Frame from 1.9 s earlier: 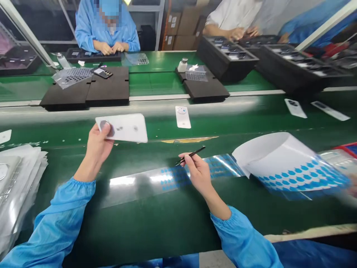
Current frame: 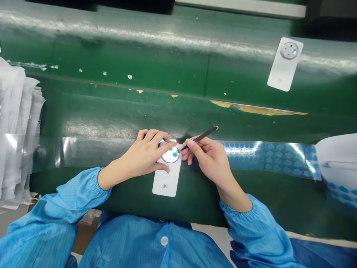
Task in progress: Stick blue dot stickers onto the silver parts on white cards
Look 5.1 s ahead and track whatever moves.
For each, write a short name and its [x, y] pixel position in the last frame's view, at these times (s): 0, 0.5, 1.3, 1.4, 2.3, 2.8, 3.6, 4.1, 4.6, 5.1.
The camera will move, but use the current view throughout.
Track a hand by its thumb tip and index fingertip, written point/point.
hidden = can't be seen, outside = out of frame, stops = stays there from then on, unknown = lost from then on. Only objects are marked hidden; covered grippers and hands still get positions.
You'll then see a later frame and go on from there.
white card with silver disc: [167, 171] [168, 170] [168, 170] [168, 170] [171, 168] [159, 156] [165, 161] [167, 163] [169, 161] [155, 149]
black tweezers: [199, 138] [199, 139] [200, 138] [200, 139] [242, 153] [176, 155] [188, 146] [192, 149] [194, 153] [175, 155]
blue dot sticker: [175, 154] [176, 155] [176, 155] [176, 154] [177, 157] [167, 140] [172, 144] [175, 148] [166, 140] [157, 132]
left hand: [166, 169]/[173, 145] [166, 168]/[174, 145] [167, 166]/[175, 145] [166, 166]/[175, 144] [172, 167]/[177, 148] [168, 145]/[164, 145] [166, 148]/[171, 156] [167, 148]/[171, 155] [168, 152]/[176, 152] [156, 137]/[154, 119]
right hand: [186, 140]/[184, 146] [186, 141]/[184, 147] [186, 141]/[184, 147] [186, 141]/[184, 147] [220, 150]/[209, 151] [164, 162]/[162, 161] [173, 150]/[168, 150] [177, 154]/[175, 157] [179, 154]/[176, 159] [166, 158]/[163, 159]

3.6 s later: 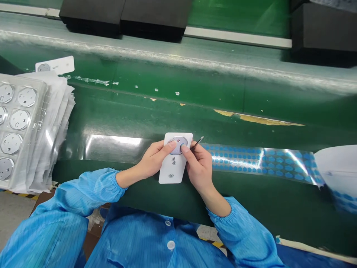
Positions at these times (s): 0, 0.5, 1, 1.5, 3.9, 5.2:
white card with silver disc: [175, 159] [178, 160] [180, 158] [166, 148] [295, 89] [295, 89]
white card with silver disc: [55, 65] [55, 65] [55, 65] [55, 65] [110, 61] [181, 169]
black tweezers: [196, 144] [200, 145] [202, 149] [184, 152] [227, 149] [209, 142]
blue dot sticker: [181, 144] [184, 147] [176, 140] [168, 133] [284, 71] [284, 71]
left hand: [179, 143]/[180, 153] [179, 143]/[180, 152] [180, 146]/[185, 150] [170, 134]/[167, 121] [124, 43]/[92, 27] [174, 169]/[185, 148]
right hand: [183, 147]/[178, 148] [187, 149]/[184, 154] [189, 148]/[186, 155] [176, 154]/[173, 156] [216, 151]/[207, 154] [196, 143]/[194, 152]

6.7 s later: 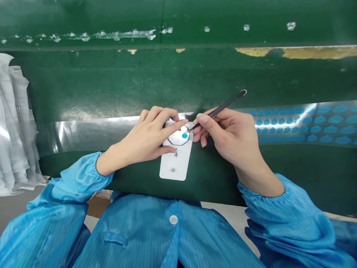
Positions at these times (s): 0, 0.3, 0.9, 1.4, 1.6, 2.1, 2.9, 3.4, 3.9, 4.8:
white card with silver disc: [176, 154] [176, 155] [176, 155] [187, 153] [186, 149] [183, 152] [166, 155] [167, 156] [149, 132] hidden
black tweezers: [218, 110] [219, 110] [220, 114] [271, 117] [209, 123] [207, 124] [194, 136] [195, 135] [188, 135] [249, 91]
blue dot sticker: [185, 136] [185, 135] [184, 135] [188, 132] [184, 126] [183, 126] hidden hidden hidden hidden
left hand: [173, 148]/[186, 123] [172, 148]/[185, 123] [170, 147]/[181, 120] [185, 148]/[180, 121] [187, 142]/[178, 117] [188, 142]/[176, 113] [181, 131]/[170, 130] [178, 128]/[178, 125] [149, 100]/[153, 89] [171, 136]/[147, 145]
right hand: [196, 114]/[195, 125] [195, 116]/[195, 125] [197, 120]/[194, 127] [230, 123]/[216, 120] [188, 133]/[187, 135] [185, 135]/[183, 136] [175, 144]/[176, 149] [174, 145]/[172, 140] [177, 141]/[184, 145] [233, 91]/[231, 95]

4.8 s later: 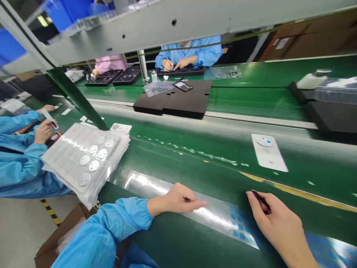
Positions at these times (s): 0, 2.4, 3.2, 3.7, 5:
white card with silver disc: [121, 129] [172, 129] [206, 223] [207, 221] [208, 219]
black tweezers: [261, 201] [263, 200] [262, 201] [266, 201] [241, 201]
blue dot sticker: hidden hidden hidden [235, 205] [214, 205]
left hand: [205, 205]/[184, 207] [168, 121]/[166, 112] [206, 219]/[213, 199] [203, 213]/[208, 197] [208, 215]/[211, 198]
right hand: [248, 196]/[250, 199] [256, 196]/[249, 191] [249, 197]/[245, 202] [253, 197]/[249, 203] [226, 195]/[226, 203]

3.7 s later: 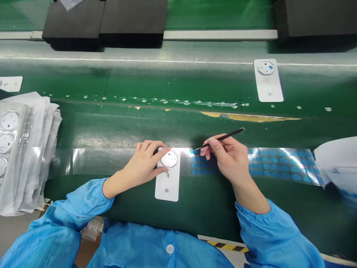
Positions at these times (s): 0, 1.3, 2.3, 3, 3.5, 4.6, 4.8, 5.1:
white card with silver disc: [168, 176] [170, 174] [172, 175] [173, 172] [175, 174] [161, 168] [158, 164] [138, 148]
black tweezers: [219, 139] [198, 147] [198, 147] [196, 154] [188, 157] [178, 170] [181, 168] [174, 163]
blue dot sticker: [192, 152] [174, 159] [174, 159] [173, 158] hidden hidden [164, 156] hidden
left hand: [165, 167]/[168, 152] [169, 168]/[171, 151] [171, 170]/[170, 147] [176, 169]/[164, 151] [176, 172]/[166, 153] [168, 158]/[156, 152] [165, 158]/[158, 154] [150, 141]/[143, 140]
right hand: [209, 140]/[204, 146] [184, 147]/[184, 152] [184, 147]/[184, 152] [185, 159]/[181, 156] [170, 163]/[178, 167] [168, 167]/[166, 159] [168, 167]/[165, 158] [164, 165]/[161, 156]

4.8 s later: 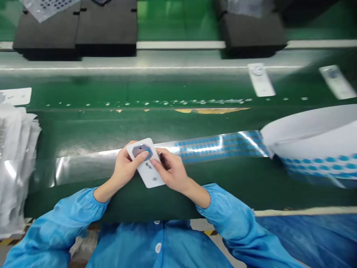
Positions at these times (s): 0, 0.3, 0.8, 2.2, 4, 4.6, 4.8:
white card with silver disc: [147, 163] [136, 153] [128, 147] [250, 69] stops
black tweezers: [163, 159] [157, 156] [151, 156] [212, 104] [173, 119] [184, 128] [191, 132]
left hand: [148, 153]/[143, 151] [134, 140]/[128, 140] [124, 133]/[114, 128] [140, 151]/[133, 153] unknown
right hand: [153, 161]/[149, 153] [149, 159]/[146, 153] [141, 160]/[146, 161] [207, 106]/[199, 105] [178, 122]/[170, 115] [183, 129]/[178, 125] [184, 128]/[185, 125]

